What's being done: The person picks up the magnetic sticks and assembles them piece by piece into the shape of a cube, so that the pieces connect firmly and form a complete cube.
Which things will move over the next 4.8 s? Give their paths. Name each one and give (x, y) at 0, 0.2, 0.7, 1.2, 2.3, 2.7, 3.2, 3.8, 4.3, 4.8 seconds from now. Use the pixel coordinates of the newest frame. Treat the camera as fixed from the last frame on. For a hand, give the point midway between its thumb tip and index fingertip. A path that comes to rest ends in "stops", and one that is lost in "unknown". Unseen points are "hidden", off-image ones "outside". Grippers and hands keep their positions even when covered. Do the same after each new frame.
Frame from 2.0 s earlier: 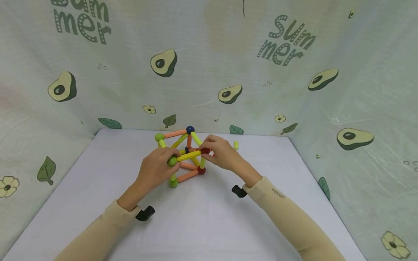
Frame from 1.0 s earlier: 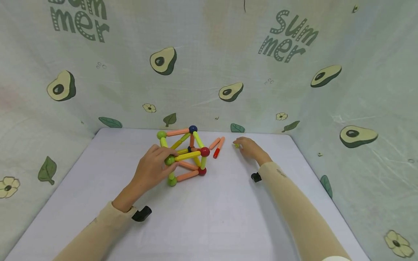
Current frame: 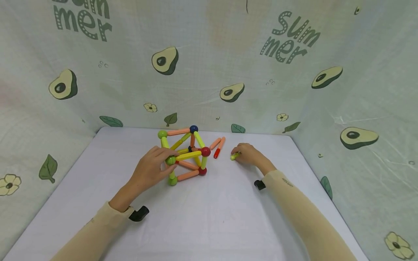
long peach magnetic stick: (221, 144) (221, 144) (220, 146) hidden (221, 163) (201, 174) (187, 172) (183, 173) stops
left hand: (177, 162) (176, 162) (176, 162) (177, 162) (175, 162) (176, 163) (176, 162) (174, 161) (171, 164) (182, 174)
right hand: (235, 158) (230, 153) (221, 153) (222, 154) (219, 165) (199, 174) (188, 173) (184, 174) (187, 171) (189, 171)

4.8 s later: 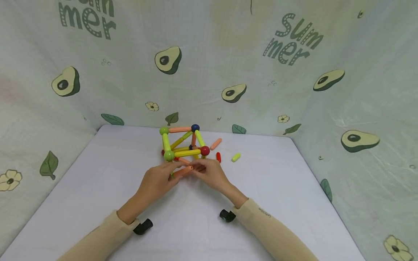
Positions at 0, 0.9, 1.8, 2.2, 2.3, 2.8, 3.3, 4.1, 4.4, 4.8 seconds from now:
short lime-green magnetic stick: (236, 157) (236, 157) (231, 165) (209, 168) (205, 168) (197, 166) (198, 163) (193, 160) stops
left hand: (183, 173) (187, 172) (186, 173) (187, 173) (187, 173) (188, 172) (192, 170) (188, 166) (185, 166) (171, 154)
right hand: (190, 170) (203, 167) (234, 167) (210, 170) (206, 170) (199, 167) (203, 161) (198, 156) stops

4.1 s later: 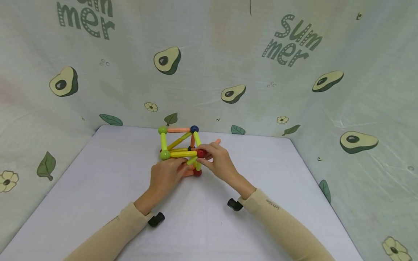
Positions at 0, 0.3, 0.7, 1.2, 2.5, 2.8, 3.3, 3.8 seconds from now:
magnetic stick-and-ball cube frame: (182, 154) (182, 153) (182, 154) (184, 154) (189, 159) stops
short lime-green magnetic stick: (192, 161) (192, 162) (192, 161) (194, 162) (205, 163) (207, 163) hidden hidden
long peach magnetic stick: (184, 168) (183, 169) (178, 170) (180, 170) (193, 176) (196, 176) stops
short red magnetic stick: (218, 156) (218, 156) (218, 156) (218, 156) (230, 155) (229, 140) (197, 139) (185, 144)
left hand: (187, 167) (184, 167) (170, 155) (171, 158) (184, 168) (184, 165) (168, 142) (170, 146)
right hand: (197, 157) (197, 156) (197, 156) (214, 152) (230, 157) (230, 143) (199, 141) (184, 146)

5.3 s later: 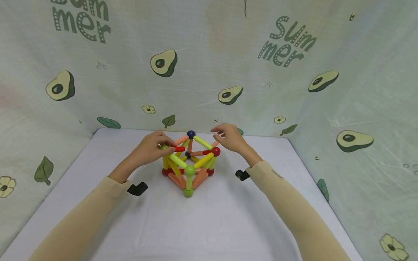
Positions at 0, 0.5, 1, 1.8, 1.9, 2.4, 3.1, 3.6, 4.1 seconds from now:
long peach magnetic stick: (215, 144) (215, 145) (216, 148) (215, 134) (209, 135) (192, 147) (190, 150) (191, 150) hidden
right hand: (213, 135) (214, 148) (215, 151) (215, 136) (209, 138) (194, 149) (194, 151) (199, 150) unknown

